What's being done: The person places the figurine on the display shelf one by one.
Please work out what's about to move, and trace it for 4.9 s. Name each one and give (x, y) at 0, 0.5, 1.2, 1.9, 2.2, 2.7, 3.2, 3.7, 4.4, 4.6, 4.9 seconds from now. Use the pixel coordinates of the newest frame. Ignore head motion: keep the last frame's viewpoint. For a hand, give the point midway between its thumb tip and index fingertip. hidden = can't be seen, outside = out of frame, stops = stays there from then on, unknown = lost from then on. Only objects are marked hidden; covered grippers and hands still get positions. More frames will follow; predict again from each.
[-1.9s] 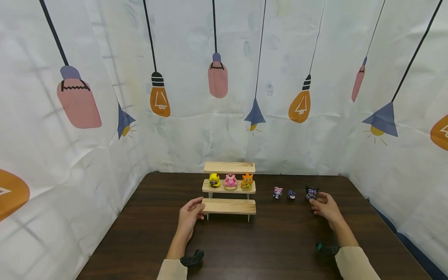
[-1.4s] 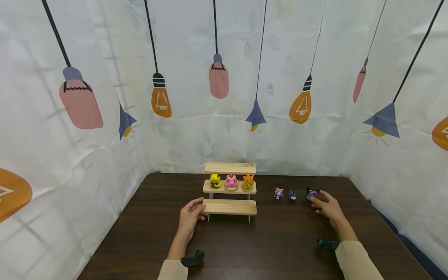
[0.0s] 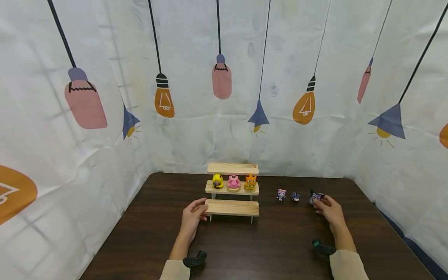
purple figurine with black ears and bow: (316, 198) (316, 199) (308, 193) (294, 190) (286, 190) (273, 191) (256, 196) (241, 203) (228, 203) (225, 202) (222, 201)
right hand: (311, 199) (311, 200) (303, 193) (289, 189) (281, 189) (266, 192) (249, 198) (234, 204) (220, 203) (216, 202) (214, 202)

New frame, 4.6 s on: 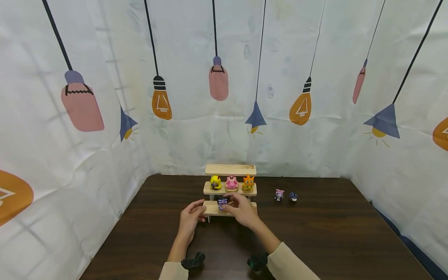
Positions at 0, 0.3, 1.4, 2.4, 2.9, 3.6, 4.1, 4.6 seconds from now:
purple figurine with black ears and bow: (223, 203) (220, 202) (214, 203) stops
right hand: (214, 203) (212, 203) (207, 203) (206, 203) (207, 204) (227, 211) (247, 210) (276, 194)

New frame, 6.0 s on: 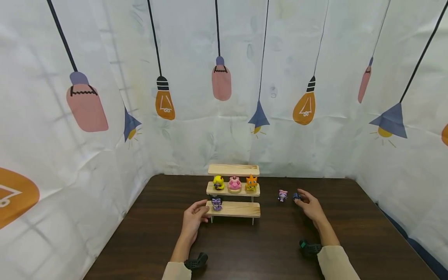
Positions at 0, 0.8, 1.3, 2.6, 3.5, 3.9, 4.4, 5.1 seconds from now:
small dark blue figurine: (297, 197) (296, 197) (296, 198) (293, 195) (283, 192) (278, 192) (269, 195) (253, 202)
right hand: (291, 197) (290, 198) (290, 199) (288, 196) (279, 192) (272, 192) (263, 196) (245, 202)

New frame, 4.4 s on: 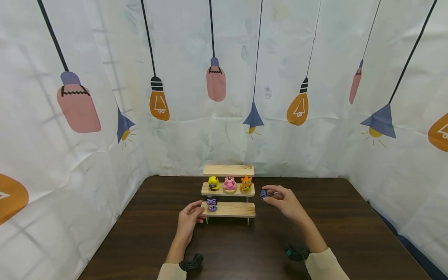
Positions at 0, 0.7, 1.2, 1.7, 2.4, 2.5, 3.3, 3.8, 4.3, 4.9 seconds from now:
small dark blue figurine: (264, 194) (248, 202) (239, 204) (231, 205) stops
right hand: (258, 195) (240, 202) (231, 205) (223, 206) (219, 207) (218, 207) (218, 207) (219, 207) (223, 207) (245, 207)

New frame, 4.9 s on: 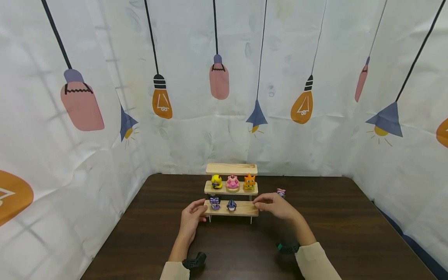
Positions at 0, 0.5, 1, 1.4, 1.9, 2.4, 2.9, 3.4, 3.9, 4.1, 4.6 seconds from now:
small white and purple figurine with pink bow: (281, 192) (281, 192) (281, 192) (281, 193) (281, 194) (281, 194) (282, 195) (282, 200) (282, 202) (282, 202) (280, 199)
right hand: (249, 206) (273, 191) (277, 193) (276, 195) (275, 194) (275, 195) (275, 196) (275, 200) (275, 202) (276, 201) (273, 198)

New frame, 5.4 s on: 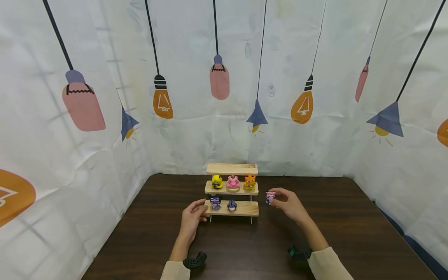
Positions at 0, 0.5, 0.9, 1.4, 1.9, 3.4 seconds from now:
small white and purple figurine with pink bow: (270, 198) (265, 199) (259, 200) (252, 204) stops
right hand: (264, 198) (257, 199) (251, 201) (244, 204) stops

